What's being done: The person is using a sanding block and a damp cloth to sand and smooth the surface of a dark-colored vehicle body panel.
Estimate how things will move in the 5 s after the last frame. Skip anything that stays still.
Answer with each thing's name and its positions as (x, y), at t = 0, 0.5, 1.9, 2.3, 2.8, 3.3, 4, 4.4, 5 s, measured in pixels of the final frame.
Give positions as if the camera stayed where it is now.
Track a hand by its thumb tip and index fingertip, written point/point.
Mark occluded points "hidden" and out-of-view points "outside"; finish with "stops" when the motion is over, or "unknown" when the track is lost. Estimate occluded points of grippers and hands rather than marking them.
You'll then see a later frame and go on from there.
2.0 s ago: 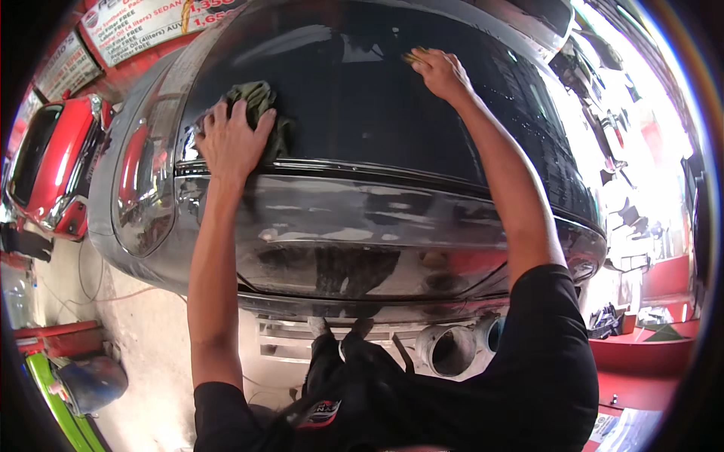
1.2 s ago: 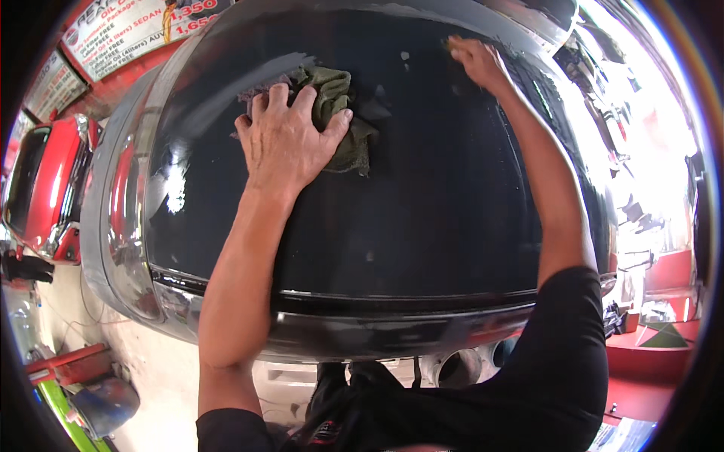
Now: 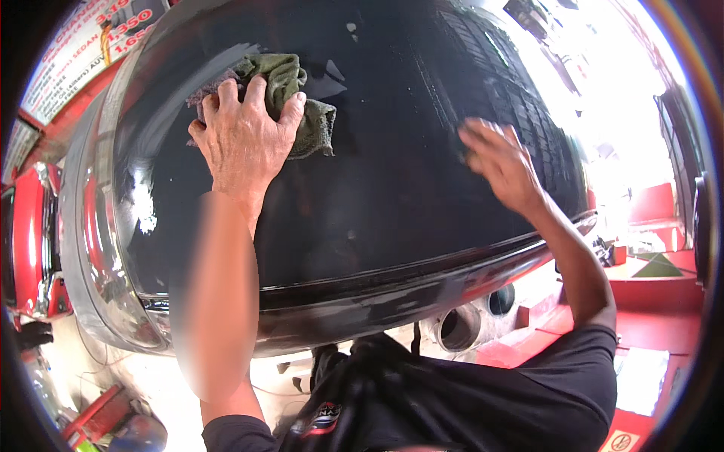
small dark and yellow sanding block: (465, 144) (422, 1) (396, 17) (429, 98) (447, 17) (457, 170) (399, 140) outside (336, 62)
green and purple cloth bunch: (271, 102) (281, 104) (265, 111) (265, 106) (280, 107) (271, 106) (265, 108) (269, 107) (221, 102)
left hand: (294, 101)/(258, 87) (302, 104)/(260, 84) (298, 108)/(259, 92) (283, 105)/(248, 91) (296, 106)/(257, 86) (290, 102)/(253, 87) (284, 102)/(254, 93) (308, 111)/(259, 87) (249, 94)/(220, 89)
right hand: (476, 158)/(463, 134) (420, 4)/outside (405, 25)/(393, 12) (444, 115)/(430, 91) (451, 21)/(448, 13) (476, 186)/(458, 162) (423, 151)/(402, 131) outside (355, 70)/(336, 53)

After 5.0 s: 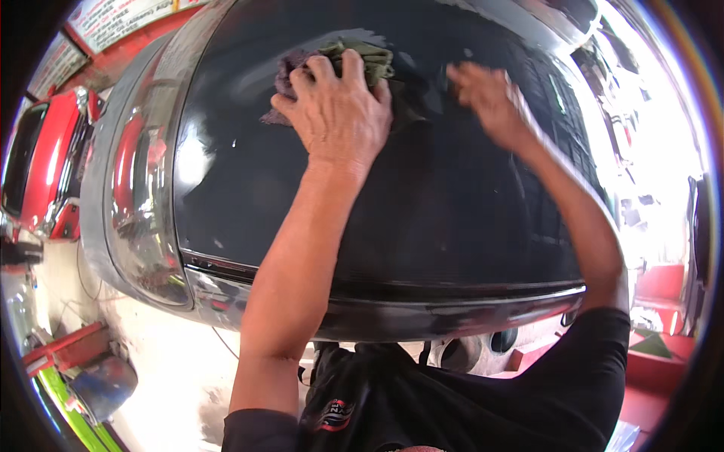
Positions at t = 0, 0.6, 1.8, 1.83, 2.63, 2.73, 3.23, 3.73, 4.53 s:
small dark and yellow sanding block: (450, 80) (456, 211) (502, 24) (509, 25) (534, 57) (533, 54) (553, 169) (526, 91) (584, 239)
green and purple cloth bunch: (342, 78) (334, 85) (375, 85) (387, 84) (384, 84) (389, 84) (378, 82) (377, 84) (614, 263)
left hand: (374, 81)/(345, 65) (363, 67)/(330, 60) (391, 94)/(332, 60) (396, 96)/(337, 60) (386, 101)/(325, 65) (389, 97)/(330, 61) (375, 98)/(318, 63) (365, 87)/(321, 36) (591, 208)/(585, 164)
right hand: (465, 94)/(451, 72) (476, 232)/(463, 204) (502, 28)/(498, 18) (506, 30)/(503, 21) (532, 64)/(530, 55) (532, 63)/(532, 56) (559, 184)/(557, 162) (528, 106)/(527, 89) (579, 249)/(586, 235)

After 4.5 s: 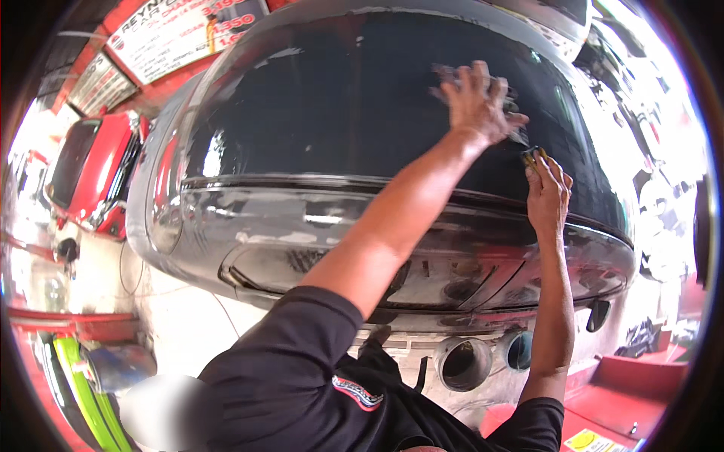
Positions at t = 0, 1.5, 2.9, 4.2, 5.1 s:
small dark and yellow sanding block: (533, 157) (308, 145) (299, 177) (379, 11) (331, 60)
green and purple cloth bunch: (481, 99) hidden (467, 87) stops
left hand: (520, 117)/(493, 77) (194, 190)/(192, 180) (257, 111)/(238, 95) (277, 78)/(260, 67) (265, 83)/(250, 73)
right hand: (530, 170)/(535, 153) (316, 163)/(300, 144) (312, 187)/(294, 162) (378, 14)/(379, 8) (339, 57)/(336, 50)

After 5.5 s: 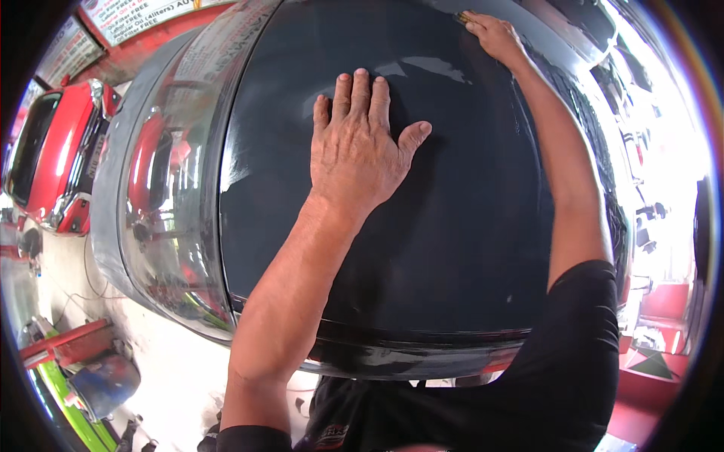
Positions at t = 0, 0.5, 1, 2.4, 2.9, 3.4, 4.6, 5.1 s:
small dark and yellow sanding block: (464, 18) (445, 98) (431, 136) (453, 123) (486, 39) (462, 160) (434, 199) (398, 298)
left hand: (423, 128)/(367, 80) (411, 121)/(358, 77) (399, 115)/(352, 77) (389, 114)/(346, 75) (408, 122)/(362, 80) (392, 113)/(349, 75) (444, 178)/(379, 155) (400, 314)/(411, 284)
right hand: (462, 27)/(457, 15) (467, 117)/(451, 91) (449, 144)/(430, 118) (467, 135)/(458, 112) (493, 49)/(489, 36) (483, 182)/(466, 155) (453, 242)/(461, 210) (578, 198)/(589, 183)

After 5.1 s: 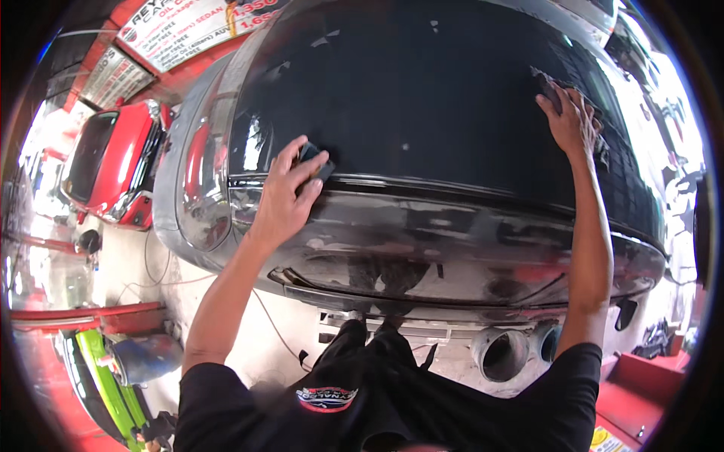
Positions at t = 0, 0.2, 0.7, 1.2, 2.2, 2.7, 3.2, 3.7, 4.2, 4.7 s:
small dark and yellow sanding block: (315, 162) (319, 104) (323, 153) (311, 165) (322, 84) (362, 55) (370, 1) (323, 62) (298, 88) (290, 17)
green and purple cloth bunch: (571, 111) (568, 109) (528, 105) (433, 82) (437, 87) (448, 89) (431, 80) (436, 85) (433, 82) (422, 79)
left hand: (319, 177)/(326, 154) (314, 111)/(321, 89) (321, 163)/(328, 136) (307, 170)/(313, 146) (314, 96)/(328, 79) (348, 67)/(360, 51) (370, 7)/outside (310, 76)/(324, 58) (294, 102)/(303, 80) (293, 22)/(291, 15)
right hand: (539, 99)/(555, 87) (537, 97)/(555, 83) (494, 89)/(509, 78) (403, 84)/(412, 65) (411, 106)/(420, 84) (413, 107)/(422, 85) (400, 102)/(409, 80) (410, 108)/(419, 87) (412, 102)/(423, 84) (405, 97)/(417, 81)

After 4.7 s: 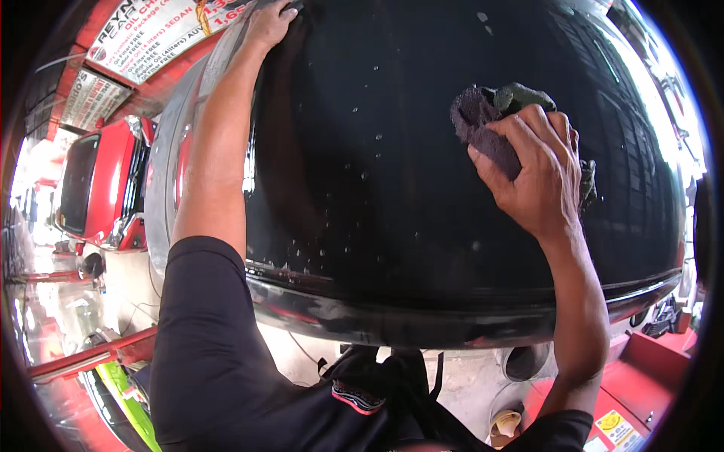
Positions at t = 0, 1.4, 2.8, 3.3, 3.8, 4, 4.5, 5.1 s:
small dark and yellow sanding block: (292, 7) (256, 42) (248, 183) (269, 125) outside (327, 55) (278, 0) (311, 80)
green and purple cloth bunch: (509, 128) (510, 124) (514, 127) (520, 127) (502, 123) (526, 130) (504, 123) (515, 130)
left hand: (296, 14)/(293, 5) (262, 52)/(260, 40) (237, 201)/(241, 179) (260, 143)/(265, 117) (279, 1)/outside (311, 73)/(320, 54) (286, 5)/outside (293, 103)/(306, 77)
right hand: (484, 151)/(501, 128) (491, 158)/(505, 136) (498, 152)/(509, 133) (496, 154)/(513, 133) (483, 156)/(499, 130) (497, 158)/(515, 134) (483, 160)/(499, 134) (485, 161)/(503, 138)

